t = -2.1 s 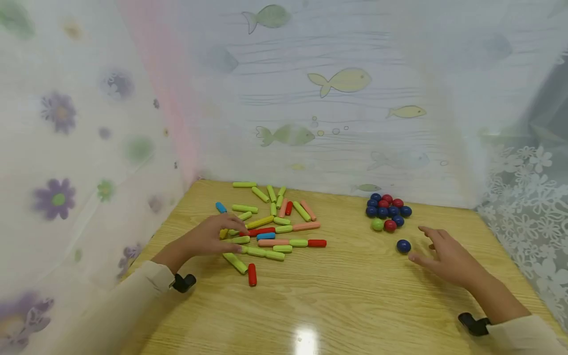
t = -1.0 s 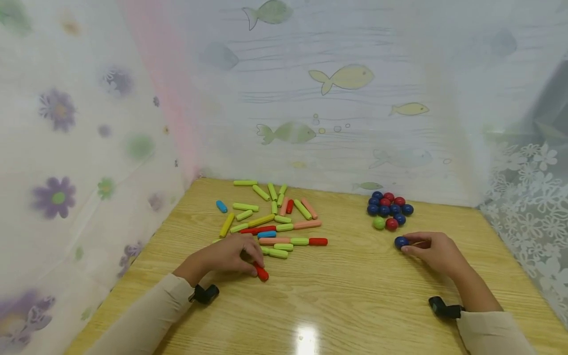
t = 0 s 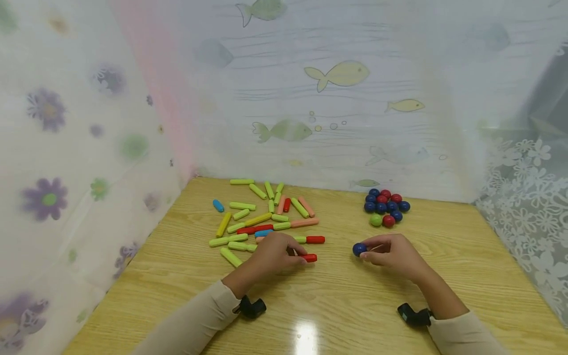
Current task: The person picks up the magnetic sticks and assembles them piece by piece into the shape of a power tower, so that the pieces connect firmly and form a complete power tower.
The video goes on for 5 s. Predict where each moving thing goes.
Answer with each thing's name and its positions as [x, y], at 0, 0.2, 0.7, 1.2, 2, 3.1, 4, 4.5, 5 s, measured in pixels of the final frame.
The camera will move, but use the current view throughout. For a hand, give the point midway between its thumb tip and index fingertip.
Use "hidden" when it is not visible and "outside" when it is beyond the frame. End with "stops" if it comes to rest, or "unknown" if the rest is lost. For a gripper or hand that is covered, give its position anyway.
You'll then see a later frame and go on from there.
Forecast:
short red magnetic stick: [308, 258] [311, 259] [314, 259] [315, 260] [315, 265] [311, 268] [312, 268] [319, 269] [321, 265]
dark blue magnetic ball: [359, 249] [348, 254] [332, 258] [330, 259] [331, 259] [326, 259] [327, 259] [329, 256] [330, 252]
short red magnetic stick: [315, 240] [315, 240] [315, 240] [315, 240] [315, 240] [315, 239] [312, 233] [311, 230] [310, 226]
left hand: [307, 260] [310, 260] [312, 260] [312, 261] [297, 246] [307, 235] [308, 235] [306, 229] [304, 226]
right hand: [359, 250] [348, 254] [332, 259] [329, 260] [329, 259] [325, 258] [325, 257] [328, 253] [329, 251]

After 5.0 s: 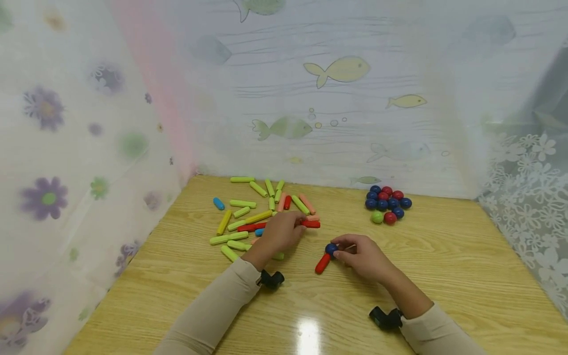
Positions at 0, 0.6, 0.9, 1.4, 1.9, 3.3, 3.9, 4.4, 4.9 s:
short red magnetic stick: [322, 263] [330, 266] [335, 266] [339, 263] [337, 257] [335, 246] stops
dark blue magnetic ball: [331, 249] [332, 248] [331, 248] [325, 250] [321, 251] [320, 247] [319, 246] [318, 244] [319, 237]
short red magnetic stick: [311, 224] [317, 246] [317, 252] [314, 266] [318, 269] [323, 264] [321, 263] [318, 262] [315, 253]
green magnetic ball: [377, 217] [377, 217] [377, 217] [377, 217] [377, 216] [350, 243] stops
left hand: [305, 224] [310, 246] [311, 257] [324, 248] [320, 250] [317, 249] [316, 247] [315, 245] [281, 222]
right hand: [330, 248] [332, 246] [333, 246] [332, 246] [371, 214] [348, 242] stops

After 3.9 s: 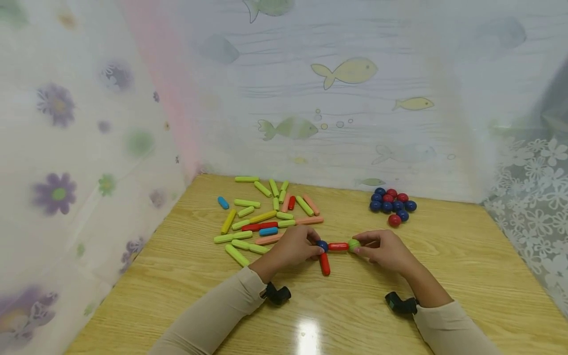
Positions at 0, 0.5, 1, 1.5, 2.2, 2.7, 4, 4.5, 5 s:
dark blue magnetic ball: [323, 247] [323, 245] [323, 238] [327, 230] [327, 229] [328, 227] [319, 236] [320, 241] [320, 242]
short red magnetic stick: [325, 264] [323, 263] [319, 254] [318, 241] [318, 241] hidden [315, 251] [321, 257] [325, 258]
short light blue magnetic stick: [268, 232] [268, 232] [268, 232] [269, 232] [292, 233] [333, 251] [339, 258] [345, 257] [345, 256]
left hand: [320, 247] [320, 246] [286, 222] [270, 229] [293, 230] [331, 251] [316, 226] [319, 242] [319, 243]

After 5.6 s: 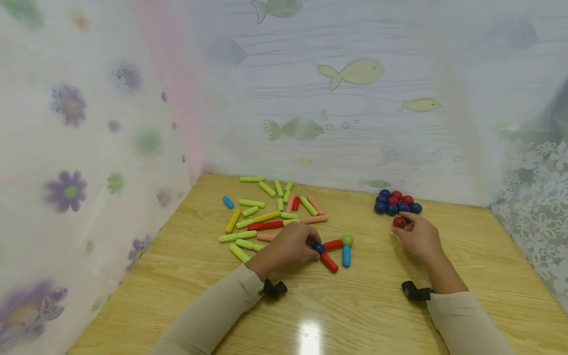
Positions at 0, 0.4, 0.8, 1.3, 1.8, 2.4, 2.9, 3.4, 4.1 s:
green magnetic ball: [347, 241] [342, 236] [339, 232] stops
short light blue magnetic stick: [346, 256] [345, 252] [345, 246] stops
red magnetic ball: [399, 223] [399, 231] [364, 259] [352, 259] stops
short lime green magnetic stick: [289, 245] [289, 245] [289, 245] [289, 245] [289, 245] [289, 245] [289, 245] [293, 247] [314, 235]
left hand: [318, 252] [318, 252] [318, 252] [318, 252] [317, 253] [314, 241] [262, 208] [290, 244] [311, 236]
right hand: [392, 221] [391, 230] [360, 257] [349, 259] stops

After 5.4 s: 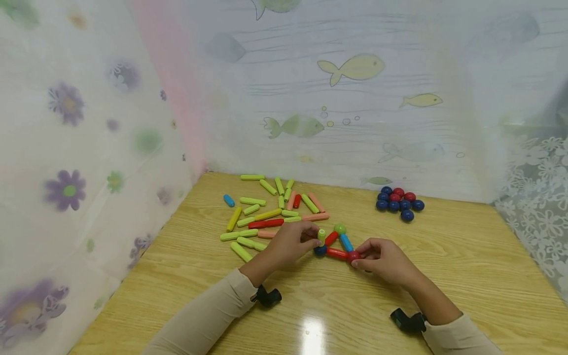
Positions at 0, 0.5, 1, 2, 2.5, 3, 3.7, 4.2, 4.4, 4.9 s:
dark blue magnetic ball: [407, 215] [407, 215] [407, 215] [406, 214] [333, 221] [323, 228] [325, 229] [325, 229] [325, 229] [329, 221]
short light blue magnetic stick: [229, 200] [229, 200] [229, 200] [229, 200] [229, 200] [229, 200] [231, 200] [230, 202] [230, 199] [240, 189]
left hand: [320, 239] [313, 233] [247, 200] [287, 216] [236, 193] [223, 193] [230, 197] [229, 201] [228, 199] [239, 191]
right hand: [352, 258] [351, 258] [352, 256] [399, 213] [333, 219] [322, 228] [336, 233] [342, 239] [344, 239] [348, 241]

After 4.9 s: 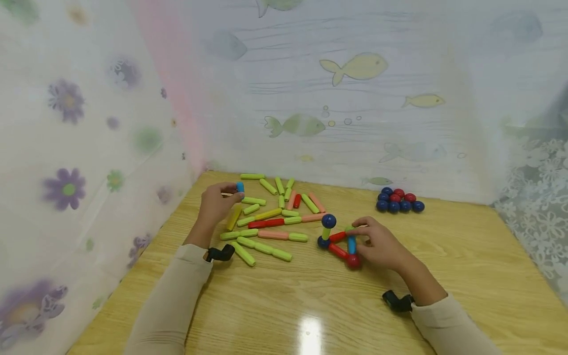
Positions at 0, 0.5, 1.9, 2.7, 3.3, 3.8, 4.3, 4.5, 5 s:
dark blue magnetic ball: [323, 243] [319, 235] stops
red magnetic ball: [353, 261] [338, 262] [334, 266] stops
short light blue magnetic stick: [240, 188] [287, 200] [336, 250] stops
dark blue magnetic ball: [382, 206] [382, 206] [382, 206] [382, 208] [382, 209] [372, 213] [369, 216] [360, 220] [340, 238]
left hand: [239, 191] [285, 205] [336, 258] stops
right hand: [348, 241] [344, 245] [340, 247] [370, 212] [379, 210] [371, 213] [367, 214] [357, 218] [340, 236]

